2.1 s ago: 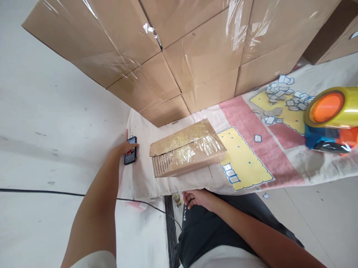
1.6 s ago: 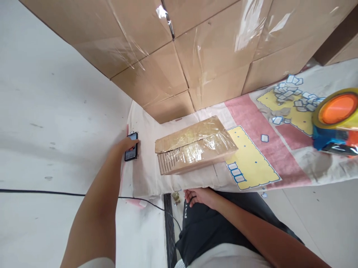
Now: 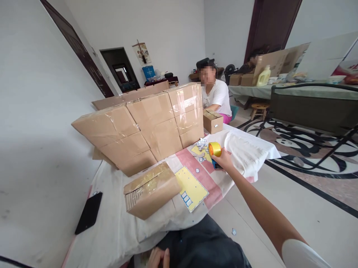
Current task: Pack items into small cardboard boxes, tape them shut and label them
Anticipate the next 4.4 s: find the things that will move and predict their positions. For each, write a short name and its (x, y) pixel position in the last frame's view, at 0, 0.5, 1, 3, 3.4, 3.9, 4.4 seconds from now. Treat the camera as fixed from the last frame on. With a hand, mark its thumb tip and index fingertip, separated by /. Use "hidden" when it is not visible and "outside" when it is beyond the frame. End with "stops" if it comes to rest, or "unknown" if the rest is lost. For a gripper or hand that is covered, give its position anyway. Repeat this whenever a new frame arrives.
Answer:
orange and blue dispenser with yellow tape: (215, 154) (211, 176) (208, 193) (210, 160) stops
piece of clear tape: hidden hidden hidden (127, 223) (137, 227) (136, 181) (142, 181)
right hand: (212, 155)/(217, 154) (210, 179)/(211, 170) (214, 183)/(207, 190) (210, 150)/(215, 151) (132, 225)/(133, 227) (136, 185)/(138, 187) (145, 181)/(148, 178)

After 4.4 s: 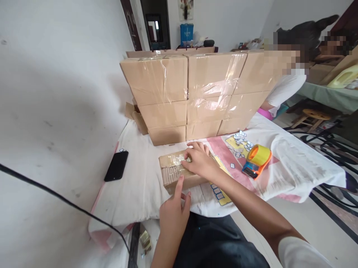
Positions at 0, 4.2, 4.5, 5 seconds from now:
small white label sticker: hidden (218, 199) (235, 170) (214, 173)
left hand: (187, 195)/(181, 178) (210, 198)/(205, 187) (193, 177)/(190, 162) (179, 179)/(181, 167)
right hand: (183, 161)/(186, 158) (228, 197)/(223, 197) (236, 171)/(234, 172) (216, 172)/(216, 172)

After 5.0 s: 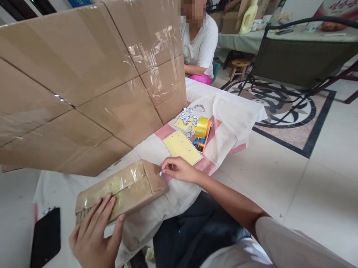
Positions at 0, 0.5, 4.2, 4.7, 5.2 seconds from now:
small taped cardboard box: (122, 192) (122, 192) (132, 185) (235, 83) (194, 74)
right hand: (162, 172)/(162, 172) (159, 177)/(160, 177) (160, 205)/(143, 183) (236, 99)/(252, 83) (200, 73)/(200, 79)

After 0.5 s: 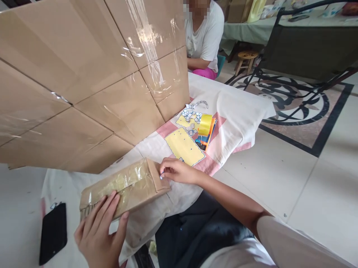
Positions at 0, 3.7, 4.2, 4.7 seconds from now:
small taped cardboard box: (124, 191) (134, 184) (243, 77) (198, 68)
right hand: (161, 177)/(162, 176) (161, 204)/(144, 183) (243, 95)/(262, 77) (204, 67)/(204, 73)

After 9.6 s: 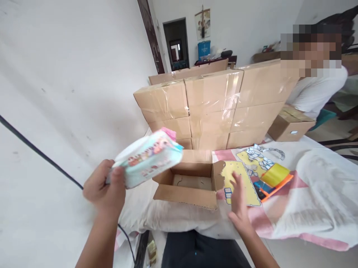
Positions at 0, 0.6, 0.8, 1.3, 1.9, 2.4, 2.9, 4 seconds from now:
small cardboard box with torn flaps: (189, 181) (189, 181) (189, 181) (189, 181) (187, 171) (187, 173) (190, 173) hidden
pastel pack of wet wipes: (147, 159) (183, 219) (184, 170) (183, 178) (189, 170) (189, 170) (189, 170) hidden
right hand: (227, 209)/(240, 178) (192, 247)/(167, 185) (186, 189)/(168, 156) (188, 175)/(184, 169) (220, 169)/(213, 161) (206, 172)/(203, 160) (207, 160)/(204, 163) (287, 177)/(298, 180)

